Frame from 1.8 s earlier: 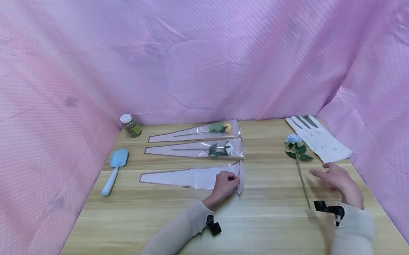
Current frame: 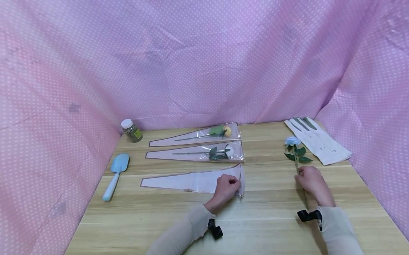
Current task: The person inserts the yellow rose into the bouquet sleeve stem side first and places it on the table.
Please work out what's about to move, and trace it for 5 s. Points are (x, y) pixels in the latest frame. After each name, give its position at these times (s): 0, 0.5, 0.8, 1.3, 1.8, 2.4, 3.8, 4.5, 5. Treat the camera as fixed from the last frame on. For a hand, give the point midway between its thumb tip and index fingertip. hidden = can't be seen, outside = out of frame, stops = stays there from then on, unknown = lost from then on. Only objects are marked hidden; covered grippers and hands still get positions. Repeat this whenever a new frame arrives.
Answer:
light blue rose: (297, 164) (296, 163) (296, 163) (298, 163) (305, 164) (314, 167) (325, 170) (314, 169) (302, 170)

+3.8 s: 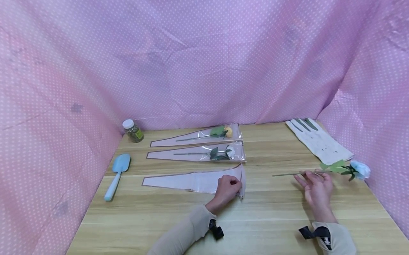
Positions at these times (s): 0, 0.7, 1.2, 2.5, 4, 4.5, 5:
light blue rose: (326, 171) (315, 169) (303, 170) (288, 172) (274, 175) (273, 175) (267, 177)
right hand: (312, 172) (300, 171) (288, 171) (274, 174) (263, 175) (270, 173) (263, 176)

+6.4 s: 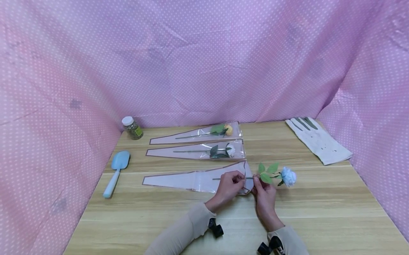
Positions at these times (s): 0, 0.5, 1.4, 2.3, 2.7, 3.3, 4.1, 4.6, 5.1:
light blue rose: (259, 177) (260, 178) (260, 177) (256, 176) (253, 175) (248, 175) stops
right hand: (256, 176) (259, 177) (271, 175) (266, 175) (263, 176) stops

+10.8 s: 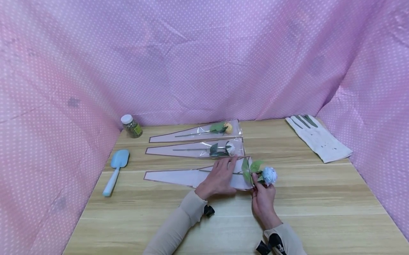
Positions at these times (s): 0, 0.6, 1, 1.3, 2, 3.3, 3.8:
light blue rose: (243, 173) (240, 170) (236, 169) (235, 169) (233, 168) (230, 170) (229, 170)

